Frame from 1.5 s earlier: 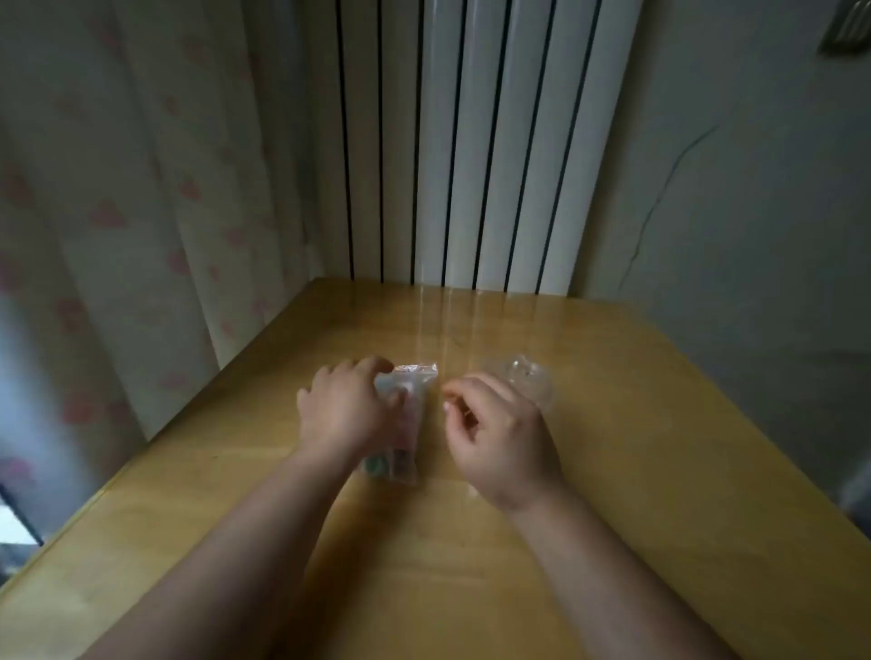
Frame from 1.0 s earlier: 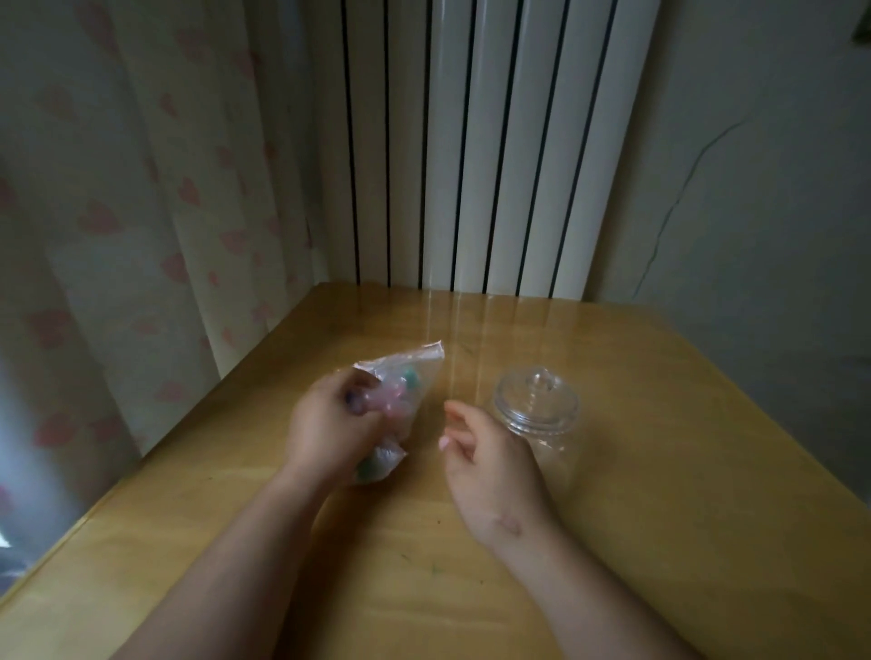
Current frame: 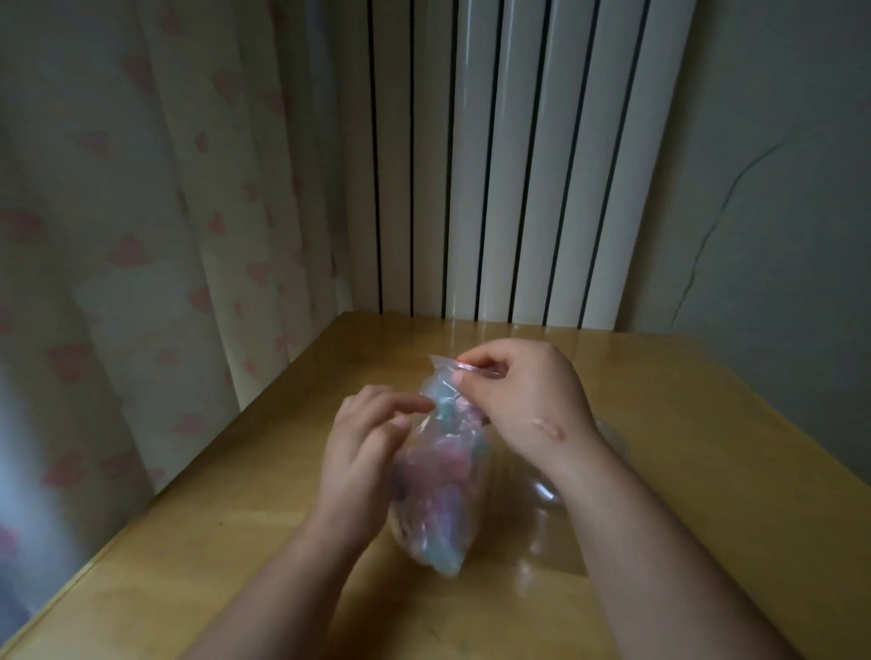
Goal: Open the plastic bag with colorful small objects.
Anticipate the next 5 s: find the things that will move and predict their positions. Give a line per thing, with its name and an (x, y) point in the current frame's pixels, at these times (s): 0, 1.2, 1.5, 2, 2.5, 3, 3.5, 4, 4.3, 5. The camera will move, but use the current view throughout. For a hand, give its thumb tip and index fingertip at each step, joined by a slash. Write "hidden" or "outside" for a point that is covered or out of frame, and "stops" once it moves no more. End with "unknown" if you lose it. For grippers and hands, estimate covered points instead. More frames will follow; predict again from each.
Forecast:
left hand: (405, 416)/(437, 407) (395, 401)/(404, 405) (399, 396)/(392, 380) (413, 401)/(384, 409) (436, 420)/(448, 416) (425, 409)/(401, 380) (397, 389)/(401, 401) (400, 398)/(414, 402) (413, 399)/(396, 372) (401, 390)/(425, 389)
right hand: (456, 366)/(447, 362) (446, 384)/(434, 390) (445, 402)/(446, 397) (453, 418)/(460, 427) (460, 406)/(447, 419) (458, 414)/(445, 393) (449, 385)/(452, 414) (441, 398)/(437, 423) (426, 425)/(436, 423) (430, 393)/(418, 393)

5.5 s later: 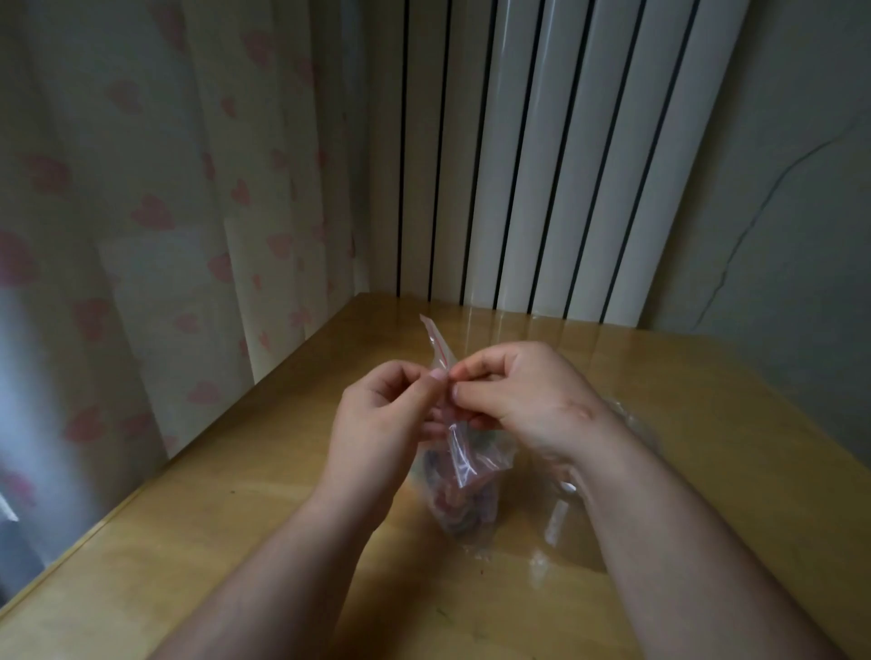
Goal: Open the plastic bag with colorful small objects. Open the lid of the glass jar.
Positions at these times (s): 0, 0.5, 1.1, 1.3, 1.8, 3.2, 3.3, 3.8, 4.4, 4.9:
clear zip bag of colorful pods: (460, 456) (459, 455) (463, 443) (467, 440) (450, 413) (475, 433) stops
clear glass jar: (573, 508) (573, 508) (573, 508) (573, 508) (573, 508) (599, 498) (601, 498) (582, 490) stops
clear jar lid with knob: (622, 427) (622, 427) hidden hidden hidden (604, 430) (604, 429) (602, 427) (599, 422) (595, 425)
left hand: (438, 372)/(446, 389) (424, 388)/(436, 411) (395, 379)/(400, 372) (481, 454)/(457, 365) (451, 439)/(418, 368) (629, 485)/(581, 413) (634, 489)/(586, 415) (626, 538)/(565, 409) (612, 534)/(557, 427) (616, 536)/(543, 403)
right hand: (445, 390)/(438, 385) (451, 377)/(454, 395) (512, 344)/(473, 350) (519, 343)/(487, 336) (532, 347)/(533, 358) (591, 407)/(608, 377) (588, 406)/(604, 378) (547, 436)/(572, 398) (536, 432)/(597, 354) (548, 440)/(577, 363)

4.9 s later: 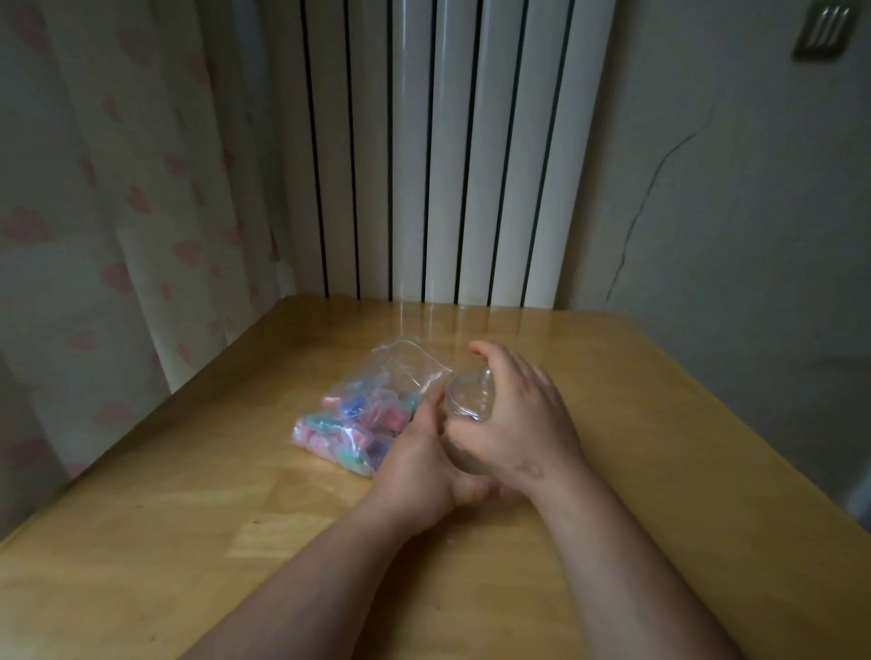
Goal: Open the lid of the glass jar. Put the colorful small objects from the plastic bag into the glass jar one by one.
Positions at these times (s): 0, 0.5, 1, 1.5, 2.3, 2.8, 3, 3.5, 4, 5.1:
clear zip bag of colorful pods: (367, 412) (367, 412) (367, 412) (367, 412) (367, 412) (367, 412) (367, 412) (367, 412) (390, 405) (343, 405)
clear glass jar: (478, 453) (476, 454) (473, 452) (473, 450) (473, 448) (475, 446) (477, 439) (469, 435) (448, 444) (448, 444)
clear jar lid with knob: (475, 393) (479, 390) (476, 389) (478, 387) (478, 385) (496, 361) (554, 352) (540, 429) (523, 438) hidden
left hand: (510, 491)/(449, 382) (517, 491)/(446, 376) (514, 492)/(442, 378) (512, 487)/(446, 385) (510, 485)/(440, 396) (508, 488)/(440, 374) (506, 488)/(435, 371) (506, 482)/(419, 365) (384, 363)/(374, 351) (317, 409)/(329, 400)
right hand: (444, 413)/(470, 341) (439, 408)/(482, 349) (443, 412)/(482, 340) (456, 411)/(486, 352) (447, 402)/(500, 331) (463, 374)/(510, 315) (530, 345)/(577, 319) (512, 426)/(516, 404) (530, 380)/(503, 368) (408, 344)/(379, 350)

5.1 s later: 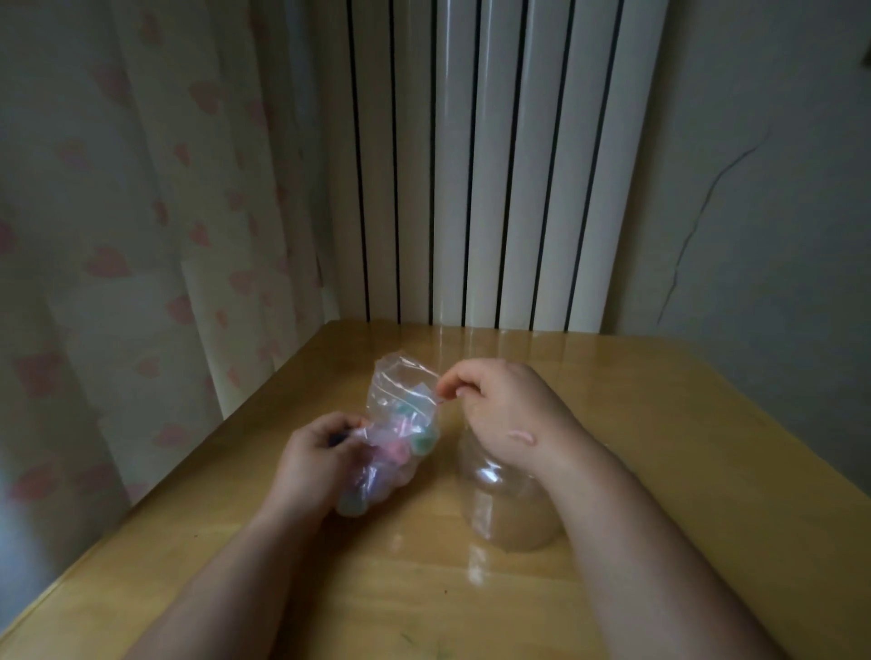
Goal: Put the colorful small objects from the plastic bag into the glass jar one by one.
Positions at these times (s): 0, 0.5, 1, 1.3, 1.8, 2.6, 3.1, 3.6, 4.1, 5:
clear zip bag of colorful pods: (392, 438) (398, 453) (397, 453) (400, 445) (401, 449) (396, 459) (398, 451) (398, 454) (395, 461) (397, 461)
round teal pod: hidden (421, 418) (424, 420) (501, 385) (504, 480) stops
square green pod: hidden hidden hidden hidden hidden hidden (494, 378) (503, 526) stops
right hand: (460, 378)/(429, 383) (430, 435)/(427, 434) (430, 425)/(415, 398) (505, 384)/(499, 374) (456, 391)/(436, 390) (436, 439)/(440, 417) (503, 383)/(515, 389) (453, 399)/(432, 402) (435, 432)/(434, 445) (436, 442)/(439, 470)

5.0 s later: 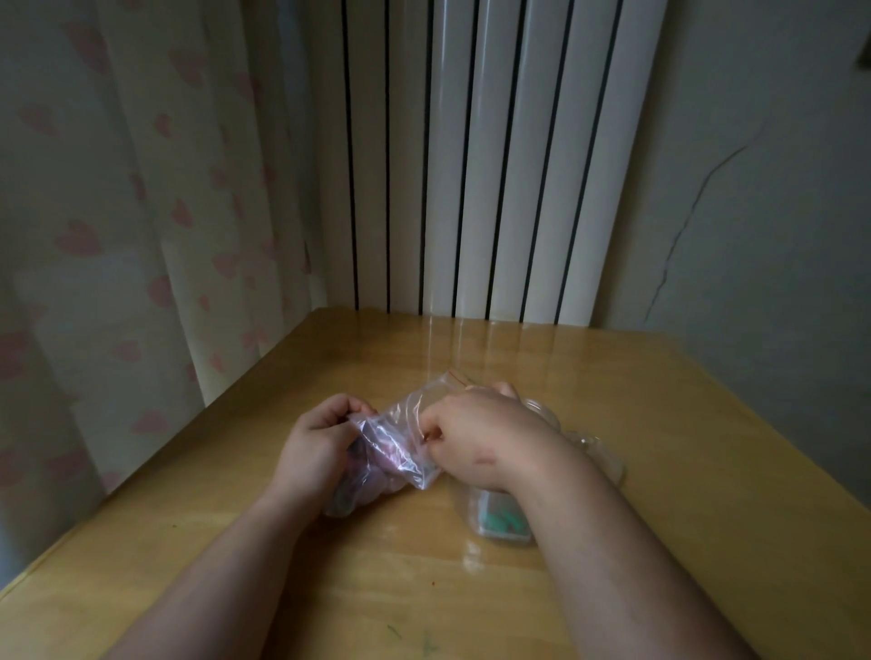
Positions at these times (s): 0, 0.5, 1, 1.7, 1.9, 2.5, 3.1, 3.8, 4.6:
clear zip bag of colorful pods: (385, 452) (387, 452) (386, 453) (384, 447) (383, 449) (390, 431) (384, 446) (388, 466) (417, 455)
pink pod: hidden hidden hidden hidden hidden (492, 374) (473, 487) stops
round teal pod: hidden hidden hidden hidden hidden (425, 431) (426, 448) (406, 432) (534, 504)
left hand: (360, 431)/(374, 424) (359, 431)/(373, 425) (359, 432)/(374, 424) (363, 418)/(372, 415) (361, 421)/(372, 417) (353, 413)/(365, 409) (358, 421)/(365, 414) (361, 429)/(392, 389) (397, 455)/(416, 400)
right hand: (426, 434)/(428, 462) (436, 429)/(415, 447) (443, 436)/(423, 453) (428, 434)/(428, 438) (421, 435)/(423, 420) (481, 369)/(495, 363) (426, 390)/(400, 396) (423, 429)/(417, 405) (511, 398)/(496, 399)

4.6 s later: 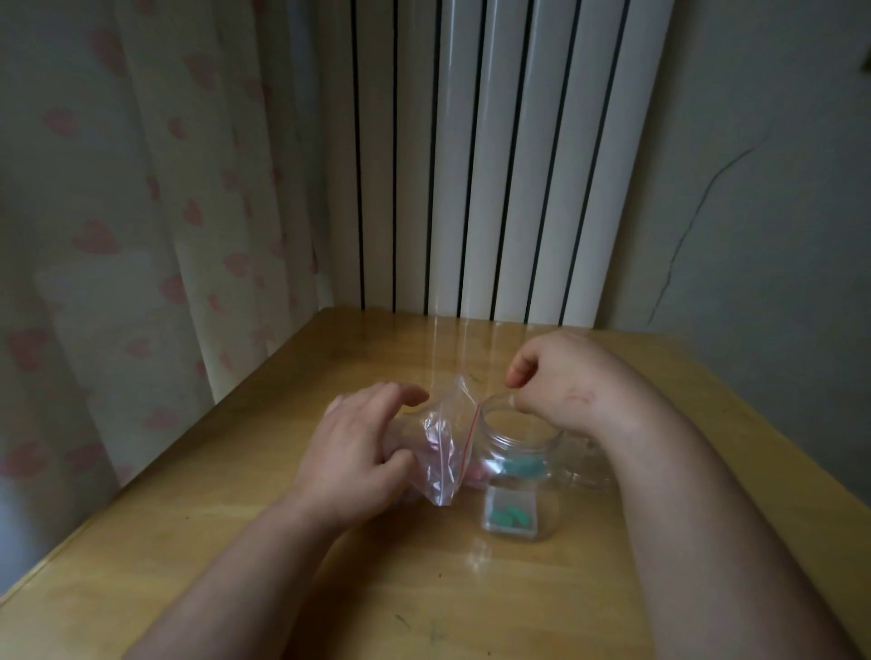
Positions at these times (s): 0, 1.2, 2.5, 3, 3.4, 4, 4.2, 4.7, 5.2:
clear zip bag of colorful pods: (425, 449) (399, 475) (395, 471) (422, 470) (421, 473) (397, 475) (398, 477) (425, 470) (428, 461)
pink pod: hidden hidden hidden (526, 399) (523, 488) stops
pale pink pod: hidden hidden hidden hidden hidden hidden hidden (473, 390) (513, 463)
left hand: (406, 449)/(424, 396) (408, 503)/(408, 413) (411, 462)/(414, 413) (410, 474)/(429, 415) (406, 455)/(426, 415) (394, 458)/(416, 441) (393, 459)/(418, 432) (400, 433)/(412, 423) (400, 426)/(407, 415)
right hand: (517, 395)/(502, 395) (432, 480)/(428, 450) (407, 454)/(400, 432) (535, 407)/(521, 381) (461, 407)/(427, 417) (393, 528)/(397, 465) (406, 508)/(399, 467) (457, 384)/(460, 399) (481, 402)/(462, 403)

